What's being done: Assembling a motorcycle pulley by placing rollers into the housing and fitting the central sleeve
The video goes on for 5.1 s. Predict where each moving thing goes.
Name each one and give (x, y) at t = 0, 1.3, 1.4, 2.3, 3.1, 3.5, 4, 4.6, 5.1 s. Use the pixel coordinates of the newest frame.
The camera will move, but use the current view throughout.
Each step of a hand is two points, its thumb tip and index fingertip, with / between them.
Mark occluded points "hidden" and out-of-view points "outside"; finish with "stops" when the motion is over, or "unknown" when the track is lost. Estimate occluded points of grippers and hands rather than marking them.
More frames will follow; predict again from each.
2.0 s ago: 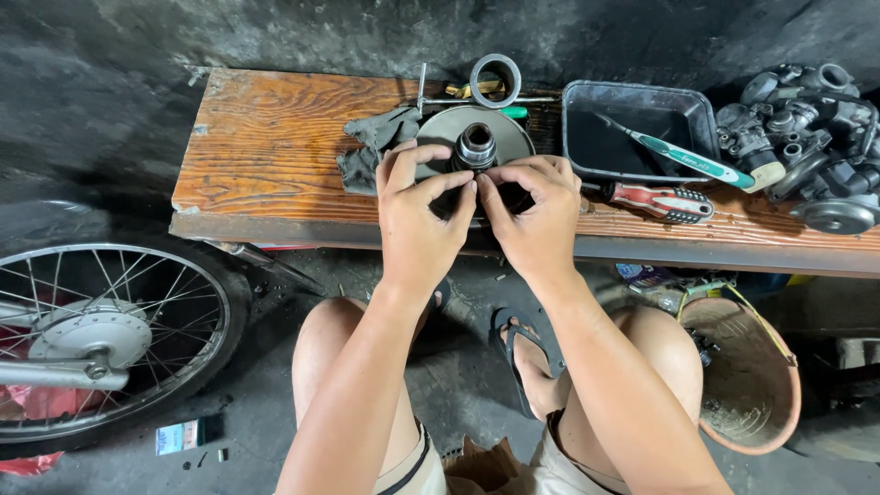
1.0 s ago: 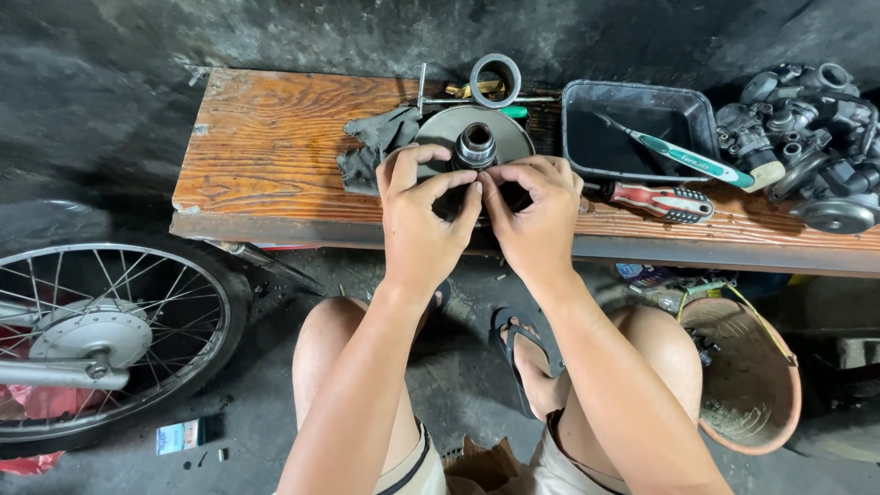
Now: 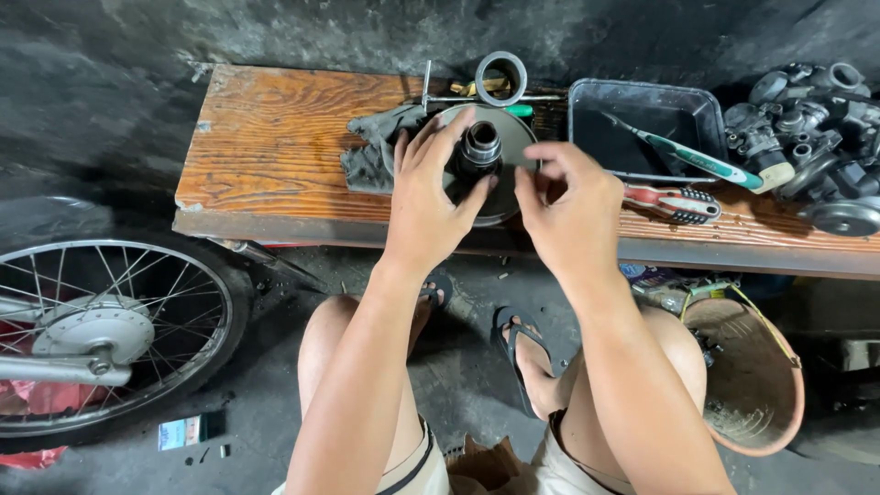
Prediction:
grey cloth rag: (375, 146) (375, 146) (375, 146) (375, 146) (375, 146) (375, 146) (394, 135) (451, 158) (434, 161)
left hand: (494, 177)/(475, 108) (497, 178)/(496, 115) (492, 191)/(494, 118) (518, 151)/(498, 113) (515, 155)/(505, 112) (499, 154)/(491, 84) (392, 146)/(393, 135) (458, 161)/(453, 145) (446, 158)/(438, 153)
right hand: (523, 170)/(524, 159) (529, 184)/(542, 145) (527, 186)/(540, 147) (559, 172)/(550, 146) (594, 214)/(583, 208) (578, 219)/(573, 203) (549, 179)/(542, 172) (478, 157)/(479, 156) (470, 152)/(470, 152)

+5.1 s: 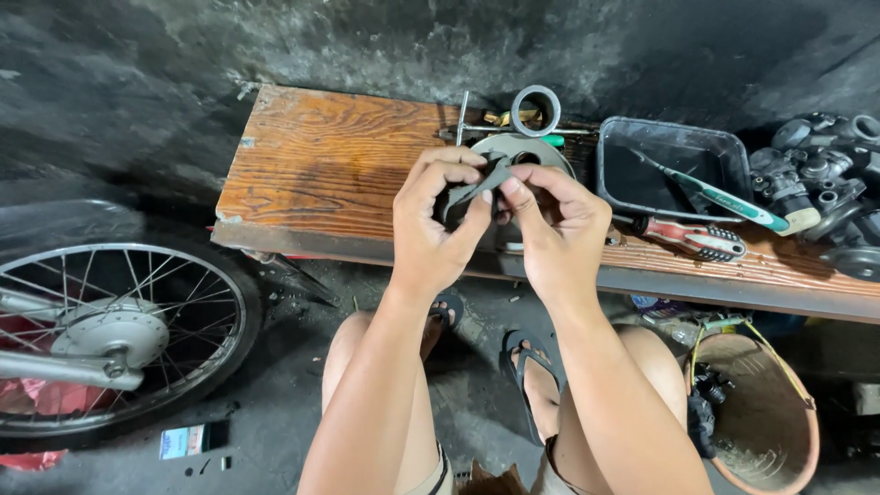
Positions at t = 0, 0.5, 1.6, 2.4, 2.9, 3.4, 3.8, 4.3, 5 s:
grey cloth rag: (477, 191) (491, 218) (489, 221) (489, 220) (464, 218) (466, 225) (470, 230) stops
small metal roller pin: hidden (500, 175) (495, 173) (492, 176) (473, 172) (482, 179) (484, 189) hidden hidden
left hand: (487, 188)/(480, 182) (493, 186)/(500, 178) (489, 185)/(493, 175) (488, 184)/(489, 171) (468, 179)/(463, 167) (477, 184)/(472, 167) (478, 192)/(477, 188) (482, 194)/(484, 182) (481, 194)/(485, 185)
right hand: (508, 182)/(507, 182) (510, 178)/(511, 172) (503, 180)/(505, 173) (495, 174)/(507, 160) (485, 181)/(484, 176) (495, 178)/(493, 188) (482, 195)/(483, 193) (496, 186)/(488, 189) (493, 185)/(487, 194)

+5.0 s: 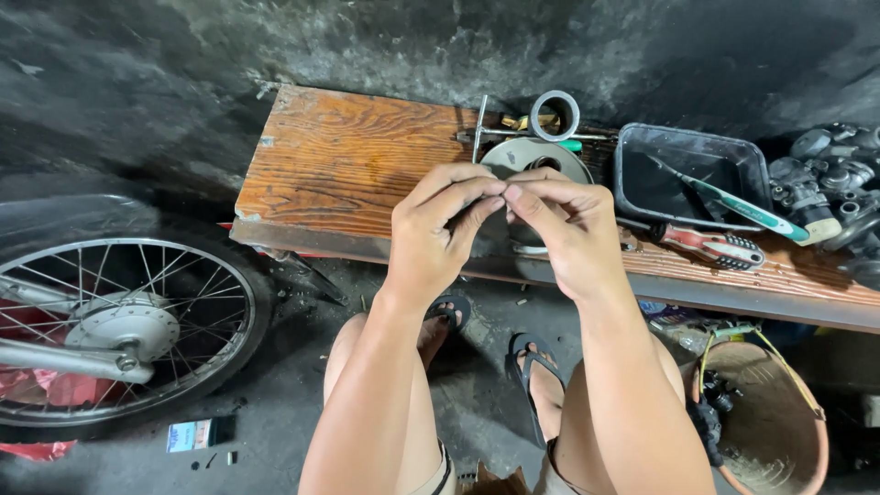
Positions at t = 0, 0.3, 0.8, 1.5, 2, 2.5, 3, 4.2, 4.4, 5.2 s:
grey cloth rag: (491, 237) (496, 237) (499, 233) (495, 230) (494, 231) (423, 167) (409, 168) stops
small metal roller pin: hidden hidden (506, 184) (507, 177) (506, 185) (571, 173) (558, 208) (544, 204) stops
left hand: (500, 196)/(505, 187) (503, 192)/(510, 183) (500, 192)/(501, 177) (503, 194)/(497, 177) (499, 193)/(497, 180) (405, 138)/(397, 126) (553, 216)/(547, 210) (541, 206)/(536, 207) stops
right hand: (511, 186)/(505, 196) (517, 186)/(515, 187) (510, 182)/(508, 181) (517, 182)/(516, 178) (509, 181)/(512, 182) (570, 184)/(581, 178) (566, 215)/(571, 211) (552, 218)/(548, 211) stops

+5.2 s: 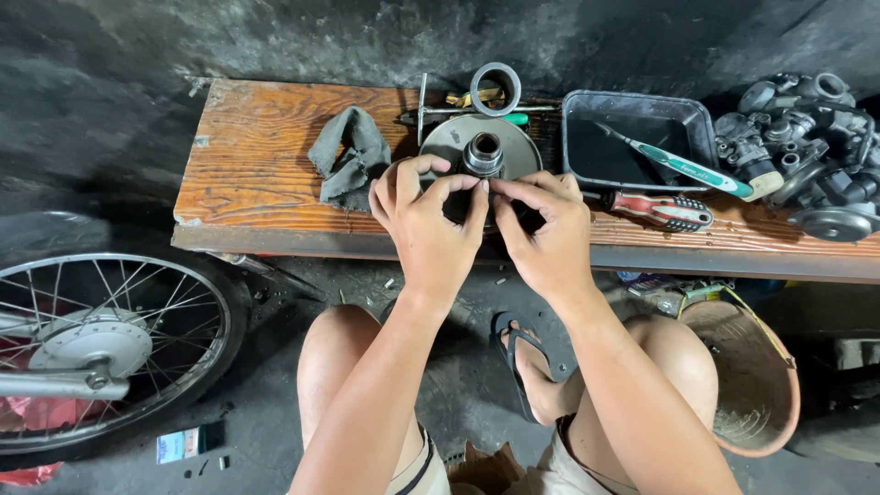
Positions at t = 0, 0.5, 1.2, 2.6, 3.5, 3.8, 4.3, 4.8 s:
left hand: (484, 180)/(475, 186) (484, 186)/(475, 187) (483, 184)/(477, 186) (484, 186)/(479, 189) (484, 187)/(478, 190) (486, 183)/(477, 188) (486, 184)/(476, 188) (484, 186)/(472, 137)

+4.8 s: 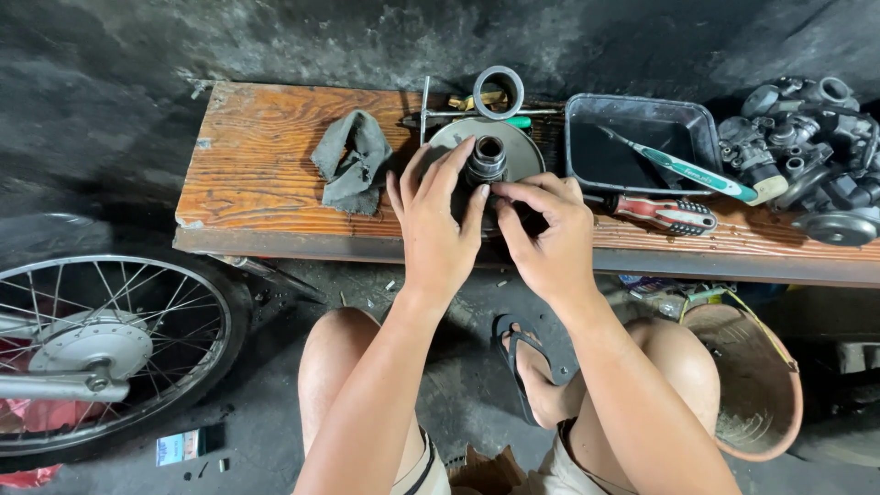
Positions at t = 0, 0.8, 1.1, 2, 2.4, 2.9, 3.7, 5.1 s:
left hand: (486, 188)/(473, 139) (486, 186)/(480, 189) (485, 185)/(480, 190) (485, 187)/(468, 141) (492, 187)/(470, 144) (483, 182)/(482, 189) stops

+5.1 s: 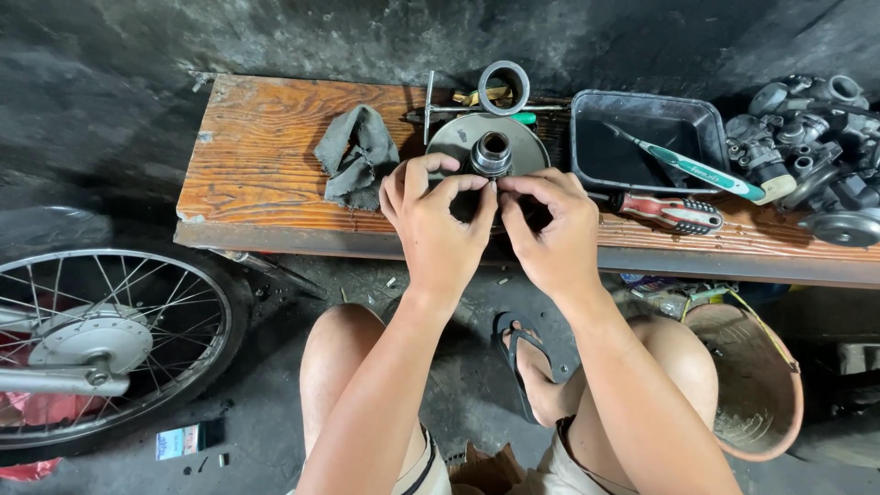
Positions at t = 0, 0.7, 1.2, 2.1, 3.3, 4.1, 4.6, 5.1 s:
small metal roller pin: (495, 180) (494, 179) (496, 180) (495, 181) (496, 180) (499, 195) (496, 189) (526, 202)
left hand: (493, 183)/(484, 187) (491, 181)/(485, 186) (491, 182)/(485, 186) (492, 178)/(486, 183) (497, 184)/(485, 190) (488, 198)/(489, 201) (491, 195)/(490, 195) (501, 137)/(484, 118)
right hand: (508, 197)/(498, 184) (506, 199)/(497, 185) (509, 197)/(500, 183) (509, 198)/(497, 185) (507, 197)/(500, 187) (498, 205)/(507, 198) (507, 202)/(503, 194) (529, 210)/(530, 197)

